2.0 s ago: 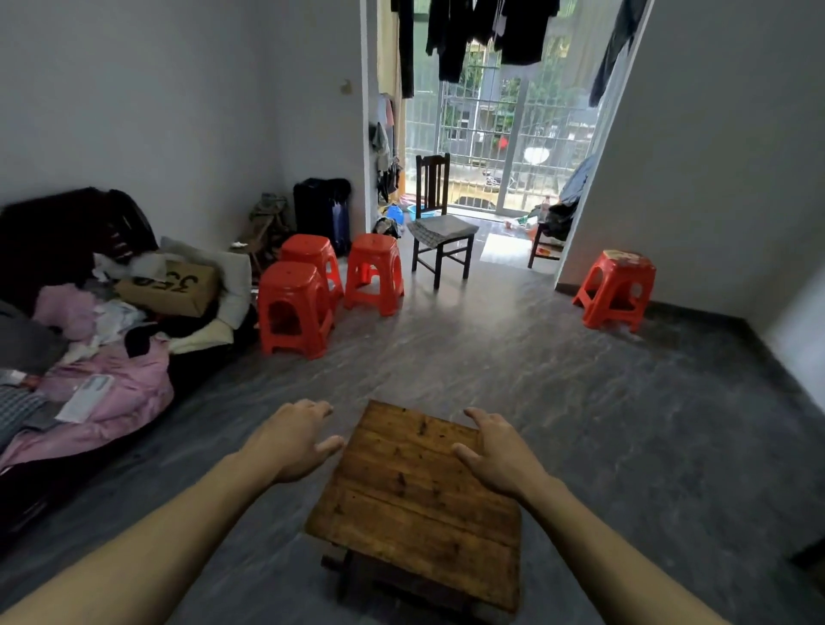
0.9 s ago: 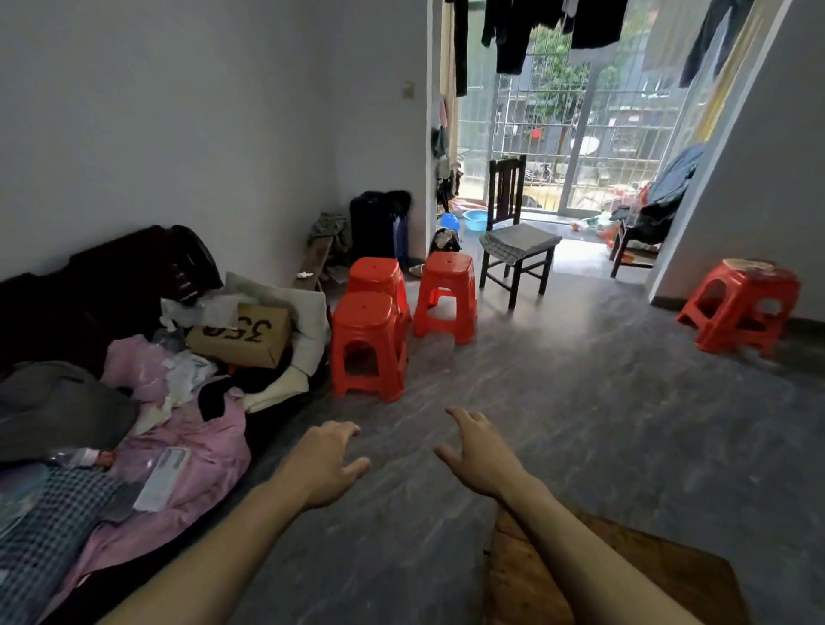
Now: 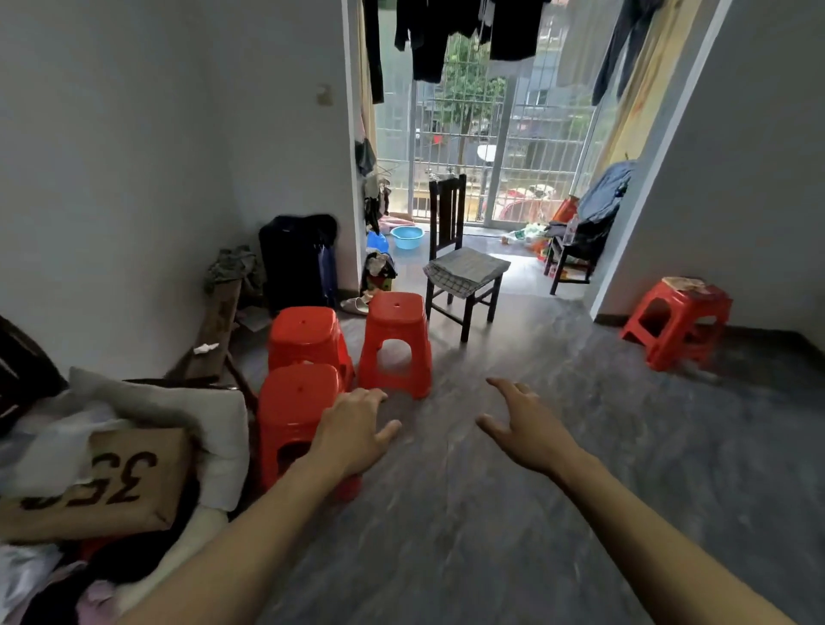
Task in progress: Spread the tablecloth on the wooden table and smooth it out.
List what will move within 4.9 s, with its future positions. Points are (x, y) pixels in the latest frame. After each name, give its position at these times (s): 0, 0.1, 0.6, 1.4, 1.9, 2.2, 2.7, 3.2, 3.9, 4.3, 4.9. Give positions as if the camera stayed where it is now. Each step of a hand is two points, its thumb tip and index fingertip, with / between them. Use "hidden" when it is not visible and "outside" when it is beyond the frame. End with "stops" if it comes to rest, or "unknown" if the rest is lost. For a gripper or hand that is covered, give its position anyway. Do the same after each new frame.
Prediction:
white tablecloth with black grid pattern: (465, 268) (465, 268) (465, 268) (465, 268) (465, 268) (465, 268) (465, 268) (465, 268) (467, 267) (466, 264) (473, 223)
left hand: (399, 423)/(384, 398) (407, 402)/(393, 383) (453, 290)/(445, 281) (478, 227)/(474, 224) (479, 218)/(474, 217) (482, 212)/(478, 210) (470, 223)/(468, 224) (456, 263)/(456, 262) (442, 275)/(450, 272) (446, 269)/(448, 267) (473, 205)/(473, 205)
right hand: (477, 418)/(489, 378) (476, 398)/(489, 364) (516, 295)/(527, 279) (506, 224)/(514, 216) (507, 216)/(513, 210) (503, 212)/(508, 207) (485, 222)/(491, 220) (464, 262)/(469, 261) (460, 282)/(461, 276) (465, 276)/(465, 275) (493, 209)/(493, 211)

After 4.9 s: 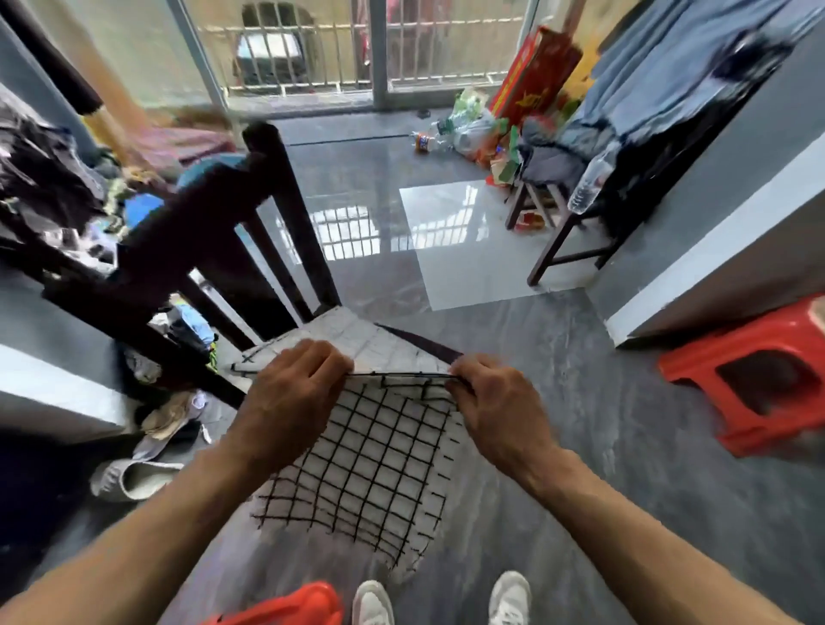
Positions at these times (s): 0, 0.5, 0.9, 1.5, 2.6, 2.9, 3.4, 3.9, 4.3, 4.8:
white tablecloth with black grid pattern: (367, 432) (595, 452) outside hidden hidden hidden hidden hidden hidden hidden
left hand: (347, 375)/(347, 368) (735, 185)/(693, 174) outside unknown
right hand: (448, 377)/(449, 379) outside outside unknown

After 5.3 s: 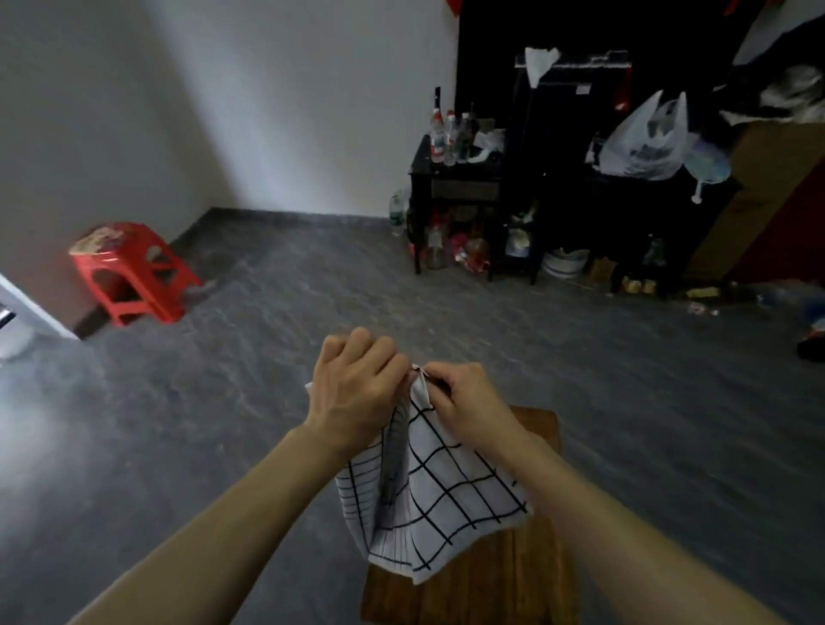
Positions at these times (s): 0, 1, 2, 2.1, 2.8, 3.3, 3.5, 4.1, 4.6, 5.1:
white tablecloth with black grid pattern: (419, 483) (361, 483) (404, 404) (398, 400) (355, 330) (397, 276) (422, 277) (529, 316) (522, 342) (528, 346)
left hand: (409, 355)/(386, 368) (358, 394)/(361, 372) (252, 319)/(256, 318) (253, 313)/(255, 313) (257, 316)/(270, 300) (322, 261)/(331, 255) (353, 261)/(363, 257) (436, 302)/(452, 296) (425, 333)/(443, 326) (434, 323)/(449, 319)
right hand: (421, 381)/(432, 397) (359, 387)/(355, 385) (444, 312)/(455, 312) (439, 318)/(451, 314) (402, 265)/(406, 263) (460, 235)/(462, 233) (506, 259)/(499, 249) (618, 329)/(606, 315) (612, 371)/(608, 353) (622, 365)/(621, 350)

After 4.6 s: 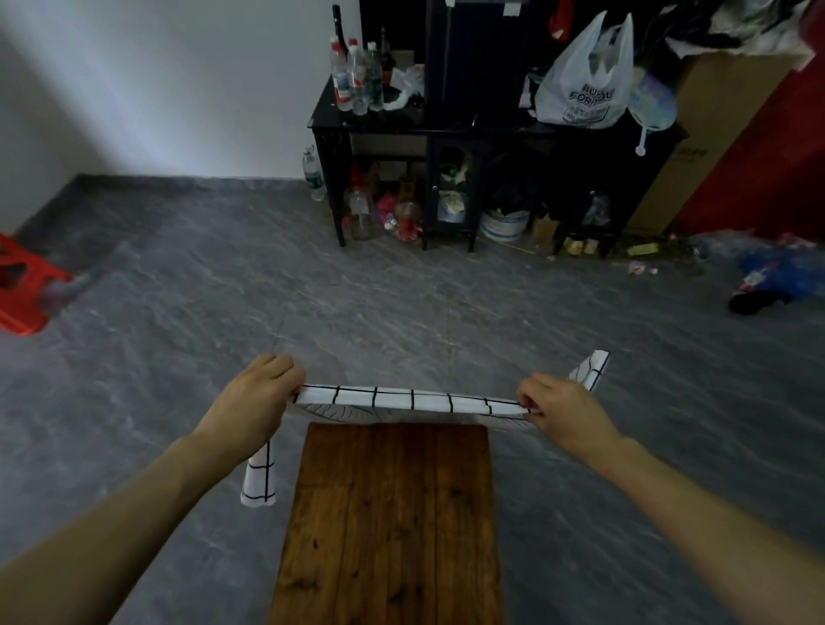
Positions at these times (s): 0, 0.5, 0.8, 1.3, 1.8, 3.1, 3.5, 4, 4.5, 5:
white tablecloth with black grid pattern: (412, 405) (423, 407) (414, 404) (342, 405) (388, 448) (373, 615) outside outside (374, 607) (379, 601)
left hand: (270, 404)/(291, 396) (290, 381)/(307, 376) (270, 379)/(287, 374) (199, 409)/(220, 402) (241, 467)/(263, 460) outside outside outside outside outside
right hand: (538, 427)/(531, 409) (549, 420)/(547, 405) (515, 418)/(516, 406) (459, 414)/(458, 405) (512, 463)/(512, 453) outside outside outside outside outside

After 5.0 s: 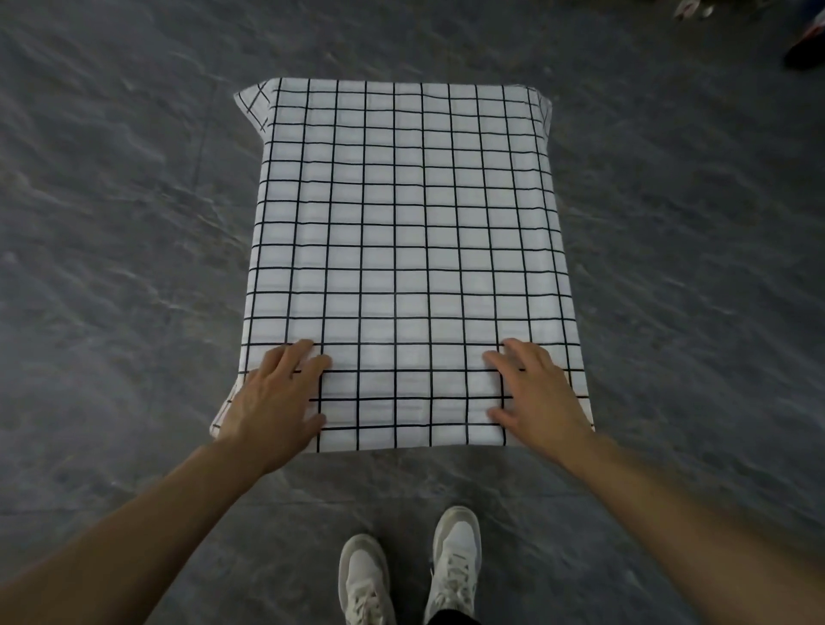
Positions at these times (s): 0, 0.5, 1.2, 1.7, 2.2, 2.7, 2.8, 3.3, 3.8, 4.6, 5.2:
white tablecloth with black grid pattern: (407, 245) (407, 244) (408, 255) (409, 265) (412, 254) (410, 247) (408, 247) (409, 239) (412, 238) (420, 241) (404, 237)
left hand: (325, 419)/(328, 360) (353, 459)/(355, 392) (355, 447)/(379, 433) (359, 510)/(386, 475) (380, 418)/(385, 375) (381, 430)/(389, 383) (405, 436)/(410, 388) (421, 427)/(446, 387) (418, 433)/(451, 376) (392, 409)/(418, 353) (294, 426)/(322, 358)
right hand: (487, 412)/(487, 358) (487, 443)/(495, 381) (583, 453)/(569, 434) (567, 486)/(561, 463) (494, 411)/(493, 368) (502, 421)/(502, 371) (519, 421)/(517, 373) (578, 415)/(551, 378) (595, 423)/(561, 359) (505, 421)/(495, 369) (400, 416)/(386, 342)

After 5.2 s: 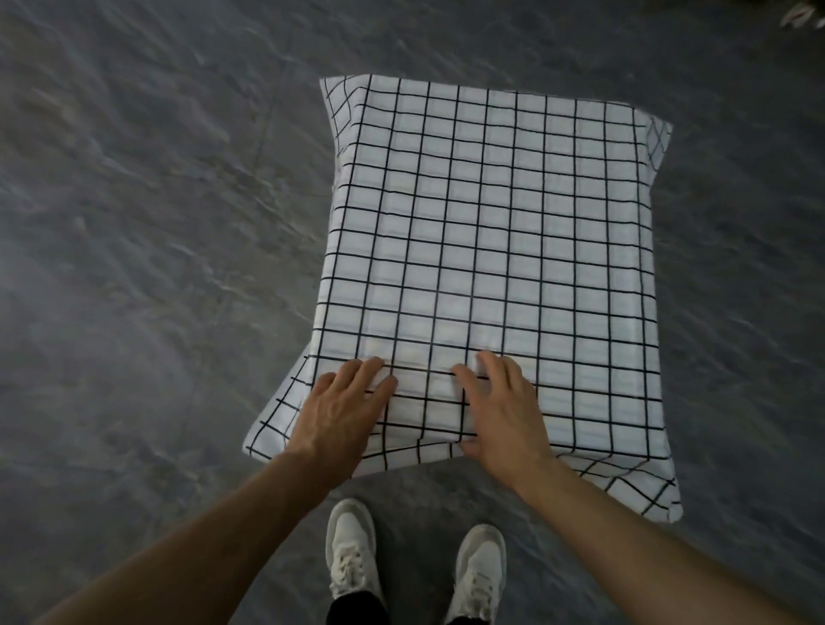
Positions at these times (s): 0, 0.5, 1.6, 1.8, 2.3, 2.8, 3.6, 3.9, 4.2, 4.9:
white tablecloth with black grid pattern: (490, 264) (467, 257) (487, 208) (479, 195) (465, 173) (467, 160) (466, 157) (463, 165) (474, 177) (487, 192)
left hand: (358, 445)/(392, 381) (366, 398)/(357, 349) (381, 177)/(374, 138) (368, 157)/(368, 117) (341, 88)/(352, 65) (350, 82)/(353, 79) (366, 95)/(368, 75) (376, 93)/(382, 63) (429, 99)/(439, 62) (526, 127)/(541, 86)
right hand: (464, 449)/(457, 371) (395, 385)/(417, 334) (402, 210)/(419, 166) (392, 161)/(415, 136) (370, 118)/(392, 87) (356, 106)/(382, 80) (362, 97)/(388, 72) (398, 105)/(414, 75) (444, 119)/(463, 82) (556, 117)/(557, 98)

